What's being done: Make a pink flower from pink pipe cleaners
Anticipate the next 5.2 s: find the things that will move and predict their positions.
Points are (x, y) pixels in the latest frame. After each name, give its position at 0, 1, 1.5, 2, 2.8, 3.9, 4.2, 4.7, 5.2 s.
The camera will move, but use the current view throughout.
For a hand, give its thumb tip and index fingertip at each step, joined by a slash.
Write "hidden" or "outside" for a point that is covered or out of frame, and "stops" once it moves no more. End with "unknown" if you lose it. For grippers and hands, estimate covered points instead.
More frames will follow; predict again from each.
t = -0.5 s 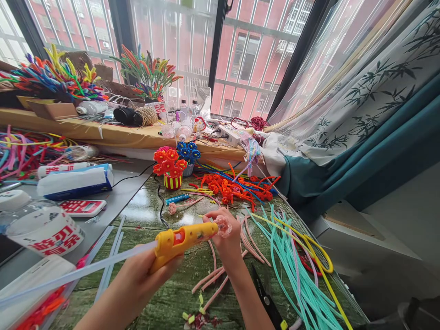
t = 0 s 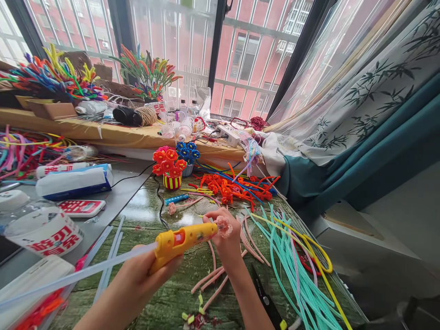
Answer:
yellow hot glue gun: (180, 241) (180, 242) (177, 246) (171, 230) (165, 215) (156, 224) stops
pink pipe cleaner flower: (223, 225) (223, 223) (228, 225) (232, 217) (238, 221) (225, 217) (216, 212) (216, 213) (210, 220)
left hand: (175, 258)/(169, 273) (177, 259)/(166, 274) (179, 257)/(176, 259) unknown
right hand: (206, 219)/(204, 223) (207, 218)/(206, 223) (209, 220)/(206, 220) (215, 212)/(214, 214) (214, 217)/(213, 219) (207, 219)/(207, 219) (213, 215)/(209, 210) (216, 216)/(214, 225) (208, 224)/(204, 225)

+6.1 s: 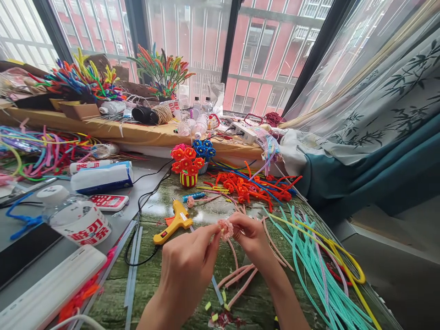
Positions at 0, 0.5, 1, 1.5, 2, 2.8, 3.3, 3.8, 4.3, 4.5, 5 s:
left hand: (217, 235)/(221, 231) (219, 233)/(222, 231) (219, 235)/(223, 230) (219, 236)/(224, 230) (220, 237)/(226, 232) (219, 238)/(227, 231) (219, 237)/(224, 230) (220, 251)/(236, 235) (221, 246)/(232, 232) (221, 246)/(233, 231) (220, 239)/(227, 229)
right hand: (225, 228)/(220, 231) (225, 227)/(219, 232) (224, 228)/(220, 233) (224, 229)/(219, 234) (225, 229)/(219, 233) (225, 229)/(218, 232) (226, 229)/(221, 234) (229, 231)/(224, 237) (229, 231)/(224, 233) (229, 231)/(226, 236) (226, 230)/(224, 239)

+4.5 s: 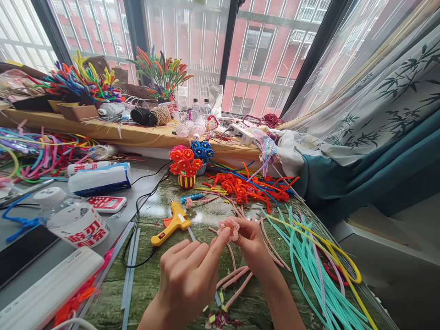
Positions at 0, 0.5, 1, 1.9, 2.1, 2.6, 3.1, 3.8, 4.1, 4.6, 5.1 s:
pink pipe cleaner flower: (229, 229) (226, 230) (220, 234) (218, 235) (218, 235) stops
left hand: (217, 247)/(229, 232) (217, 240)/(224, 230) (217, 236)/(219, 235) (215, 235)/(218, 239) (215, 235)/(219, 240) (215, 235)/(219, 240) (215, 235)/(220, 239) (214, 235)/(218, 241) (214, 234)/(217, 233) (217, 235)/(219, 234) (216, 234)/(217, 237)
right hand: (226, 232)/(223, 237) (223, 231)/(222, 240) (219, 232)/(216, 239) (217, 234)/(211, 238) (217, 234)/(211, 237) (217, 235)/(211, 237) (217, 235)/(211, 239) (217, 234)/(213, 240) (220, 232)/(216, 241) stops

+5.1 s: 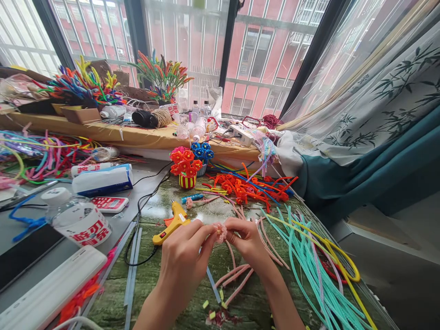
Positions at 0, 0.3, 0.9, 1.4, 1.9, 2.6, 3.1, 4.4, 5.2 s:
pink pipe cleaner flower: (221, 233) (222, 228) (243, 208) (245, 211) (241, 223) (243, 218) (255, 209) (214, 199) (195, 206)
left hand: (215, 232)/(217, 235) (206, 226)/(209, 224) (224, 227)/(227, 233) (236, 224)/(237, 232) (226, 223)/(229, 233) (227, 225)/(229, 229) (230, 230)/(232, 238) (214, 240)/(219, 246) (210, 245)/(218, 248)
right hand: (219, 232)/(216, 240) (223, 228)/(219, 235) (241, 213)/(233, 218) (238, 215)/(229, 215) (227, 223)/(226, 224) (229, 221)/(227, 225) (243, 213)/(239, 211) (219, 200)/(216, 202) (212, 205)/(206, 201)

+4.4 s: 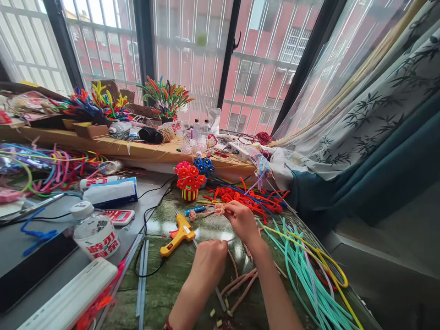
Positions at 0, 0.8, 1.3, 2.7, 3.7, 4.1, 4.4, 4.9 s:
pink pipe cleaner flower: (220, 210) (201, 218) (202, 217) (200, 214) stops
bunch of pink pipe cleaners: (239, 281) (239, 281) (239, 281) (239, 281) (241, 238) (238, 226) (232, 216) (239, 203)
pink pipe cleaner: (245, 293) (245, 293) (245, 293) (245, 293) (245, 293) (242, 280) stops
left hand: (220, 249)/(224, 255) (216, 254)/(222, 256) (216, 255)/(223, 258) (217, 234)/(215, 243) (236, 253)/(236, 258) (218, 227)/(228, 228) (218, 216)/(223, 220) (239, 199)/(237, 200)
right hand: (223, 211)/(220, 213) (215, 216)/(209, 213) (212, 215)/(209, 218) (249, 234)/(248, 235) (240, 229)/(240, 218) (238, 212)/(236, 203) (236, 207)/(234, 202) (237, 199)/(235, 204)

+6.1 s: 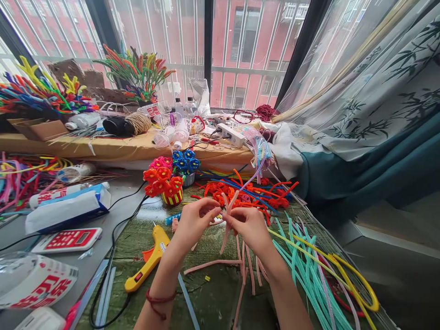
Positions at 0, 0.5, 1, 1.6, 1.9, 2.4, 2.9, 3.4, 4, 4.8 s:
bunch of pink pipe cleaners: (227, 218) (237, 217) (236, 217) (230, 223) (225, 229) (226, 230) stops
left hand: (219, 210)/(220, 213) (203, 224)/(204, 228) (233, 218)/(232, 225) (227, 211)/(227, 213) (230, 211)/(230, 217) (231, 210)/(229, 218) (232, 210)/(229, 217) (234, 213)/(233, 218) (232, 209)/(229, 214) (237, 213)/(232, 218)
right hand: (221, 216)/(223, 226) (229, 211)/(235, 223) (232, 210)/(235, 223) (225, 216)/(230, 229) (219, 225)/(228, 237) (221, 227)/(229, 238) (219, 229)/(227, 239) (221, 229)/(232, 242) (221, 228)/(225, 236) (220, 237)/(231, 248)

